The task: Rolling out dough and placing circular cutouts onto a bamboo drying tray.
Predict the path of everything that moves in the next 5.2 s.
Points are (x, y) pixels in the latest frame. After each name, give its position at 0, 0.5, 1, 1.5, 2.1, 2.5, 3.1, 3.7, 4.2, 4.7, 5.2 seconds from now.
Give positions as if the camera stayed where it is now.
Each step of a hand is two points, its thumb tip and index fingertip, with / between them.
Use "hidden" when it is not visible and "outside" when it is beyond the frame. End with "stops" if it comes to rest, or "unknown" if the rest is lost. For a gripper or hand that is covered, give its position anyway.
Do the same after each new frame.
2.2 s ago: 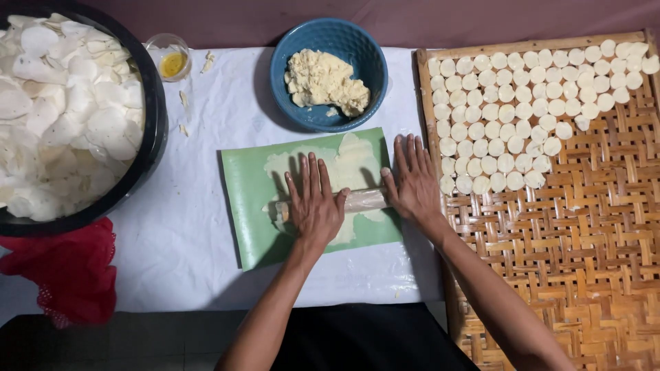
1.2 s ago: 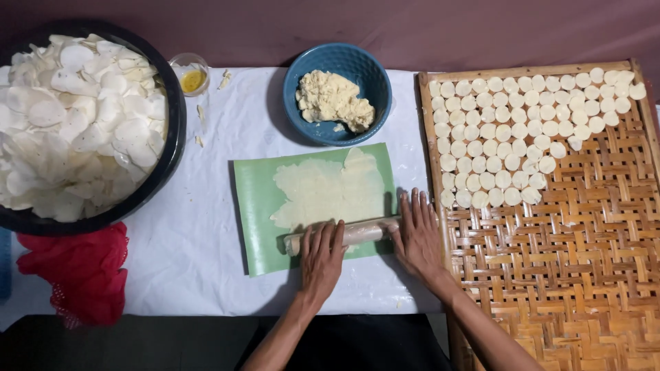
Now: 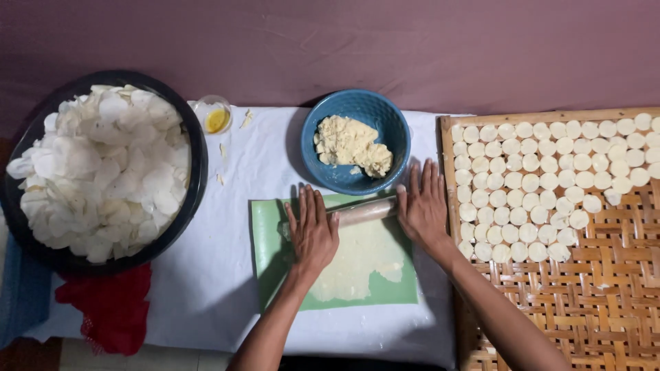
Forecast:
wooden rolling pin: (348, 216) (344, 228) (350, 248) (357, 285) (339, 234) (345, 234) (358, 227) (347, 230) (357, 231) (360, 258) (362, 266)
small pinch of dough: hidden hidden hidden hidden hidden hidden hidden (397, 223) (364, 285) (367, 283) (368, 290)
left hand: (337, 213)/(318, 192) (339, 223)/(322, 198) (322, 224)/(301, 201) (350, 304)/(328, 278) (332, 249)/(307, 224) (328, 243)/(302, 224) (328, 243)/(302, 224) (330, 243)/(304, 224) (330, 255)/(316, 232) (341, 279)/(346, 253) (340, 286)/(353, 265)
right hand: (398, 190)/(415, 163) (403, 203)/(415, 171) (405, 200)/(424, 172) (404, 271)/(416, 239) (385, 189)/(392, 172) (367, 148)/(383, 140) (385, 148)/(381, 140) (391, 218)/(396, 202) (368, 283)/(366, 274) (369, 274)/(370, 273) (392, 268)/(394, 254)

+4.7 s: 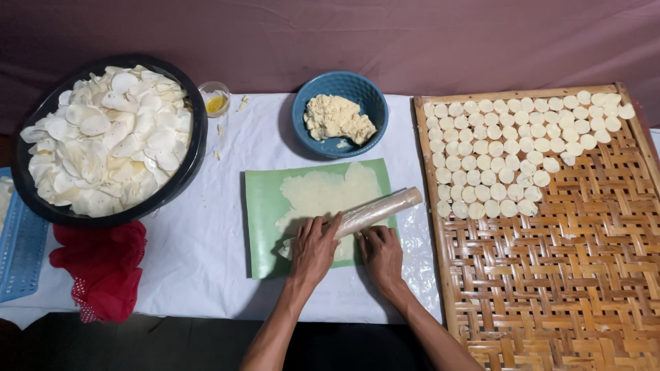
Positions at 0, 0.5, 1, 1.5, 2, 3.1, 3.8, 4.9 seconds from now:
wooden rolling pin: (353, 221) (355, 225) (353, 232) (355, 225) (351, 217) (364, 232) (363, 237) (343, 240)
small pinch of dough: (360, 234) (361, 239) (362, 244) (362, 244) (362, 244) (374, 244) hidden hidden
left hand: (336, 242)/(339, 216) (335, 246)/(347, 223) (337, 233)/(320, 213) (339, 226)/(318, 199) (334, 202)/(308, 178) (346, 243)/(334, 225) (357, 243)/(344, 224) (325, 254)/(331, 228)
right hand: (362, 237)/(362, 236) (383, 227)/(384, 214) (364, 206)/(371, 182) (362, 198)/(371, 171) (357, 183)/(368, 161) (379, 247)/(379, 244) (380, 254)/(376, 249) (394, 202)/(391, 189)

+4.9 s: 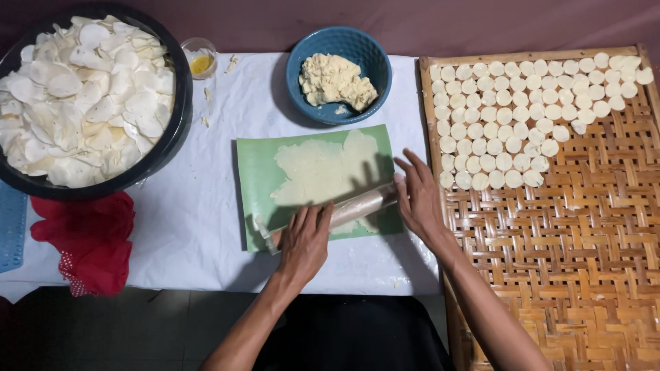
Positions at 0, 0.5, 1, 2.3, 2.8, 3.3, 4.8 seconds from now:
wooden rolling pin: (342, 213) (338, 244) (335, 222) (340, 224) (345, 228) (345, 224) (341, 209)
left hand: (324, 228)/(329, 201) (339, 259)/(330, 226) (342, 209)/(320, 182) (345, 224)/(325, 195) (343, 218)/(318, 196) (340, 213)/(316, 193) (337, 184)/(310, 167)
right hand: (398, 174)/(394, 160) (380, 230)/(390, 201) (367, 187)/(381, 158) (369, 202)/(386, 173) (367, 116)/(376, 104) (353, 107)/(369, 92) (401, 141)/(410, 129)

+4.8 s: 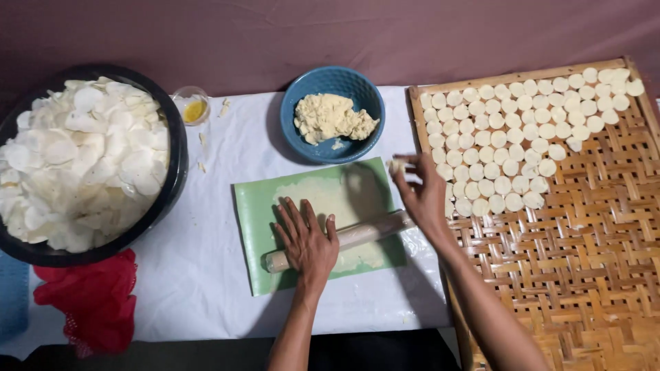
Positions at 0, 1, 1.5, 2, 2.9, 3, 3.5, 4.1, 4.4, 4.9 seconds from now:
wooden rolling pin: (338, 240) (348, 241) (374, 233) (371, 231) (358, 246) (356, 237) (354, 241) (353, 252) (348, 232) (353, 258)
small pinch of dough: (395, 166) (394, 240) (395, 242) (394, 241) hidden hidden hidden hidden hidden hidden
left hand: (332, 216)/(304, 201) (358, 252)/(351, 230) (376, 243)/(382, 222) (368, 240)/(384, 221) (377, 266)/(369, 237) (376, 244)/(364, 216) (383, 261)/(361, 228) (388, 285)/(359, 247) (379, 242)/(353, 208) (378, 279)/(360, 253)
right hand: (391, 170)/(399, 158) (397, 242)/(401, 242) (398, 247)/(399, 242) (414, 252)/(415, 232) (400, 237)/(415, 208) (398, 216)/(411, 187) (397, 230)/(408, 199) (400, 251)/(407, 222) (393, 210)/(402, 184) (408, 258)/(410, 230)

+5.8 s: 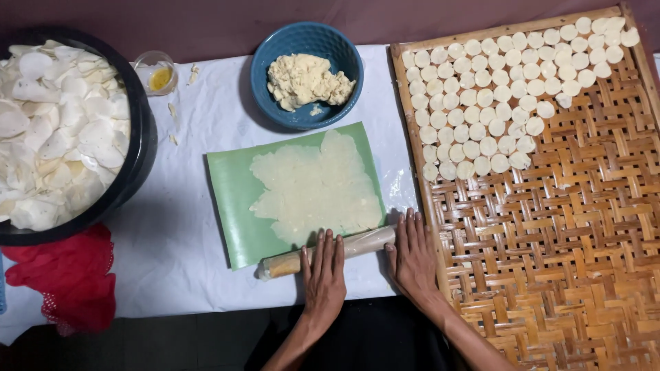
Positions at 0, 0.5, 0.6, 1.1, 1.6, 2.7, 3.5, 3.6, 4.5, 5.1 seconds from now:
wooden rolling pin: (335, 250) (328, 212) (328, 216) (331, 242) (323, 208) (332, 234) (336, 237) (333, 228) (336, 247) (339, 222)
left hand: (343, 266)/(339, 238) (346, 184)/(315, 157) (348, 191)/(317, 162) (354, 244)/(332, 216) (343, 180)/(311, 150) (356, 240)/(336, 214) (365, 249)/(345, 219) (358, 229)/(337, 200) (367, 278)/(352, 238) (348, 218)/(336, 191)
right hand: (388, 244)/(403, 216) (362, 169)/(378, 138) (363, 174)/(379, 144) (378, 227)/(396, 195) (359, 161)/(377, 130) (386, 218)/(396, 188) (390, 218)/(393, 190) (382, 203)/(385, 175) (394, 238)/(403, 209) (385, 251)/(392, 236)

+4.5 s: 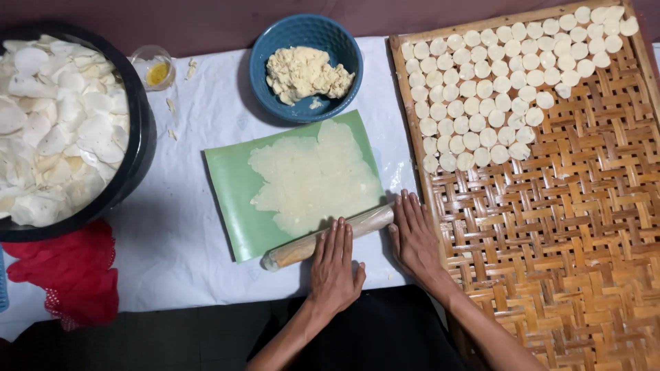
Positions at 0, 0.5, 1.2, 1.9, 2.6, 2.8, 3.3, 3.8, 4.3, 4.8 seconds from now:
wooden rolling pin: (333, 236) (336, 211) (337, 209) (341, 211) (334, 227) (331, 226) (327, 211) (321, 191) (316, 172) (314, 176)
small dough scrap: hidden hidden (366, 225) (376, 235) (369, 169) (368, 170) (367, 169) hidden hidden hidden
left hand: (364, 266)/(348, 226) (344, 207)/(332, 181) (346, 204)/(333, 180) (345, 202)/(332, 181) (347, 236)/(332, 214) (342, 234)/(337, 216) (348, 217)/(339, 194) (341, 181)/(326, 161) (322, 147)/(293, 130) (330, 151)/(291, 134)
right hand: (391, 226)/(399, 197) (382, 239)/(388, 225) (363, 235)/(366, 227) (379, 241)/(380, 238) (378, 175)/(380, 169) (374, 174)/(380, 167) (379, 173)/(383, 168) (370, 169)/(373, 143) (350, 123)/(364, 94) (352, 121)/(363, 95)

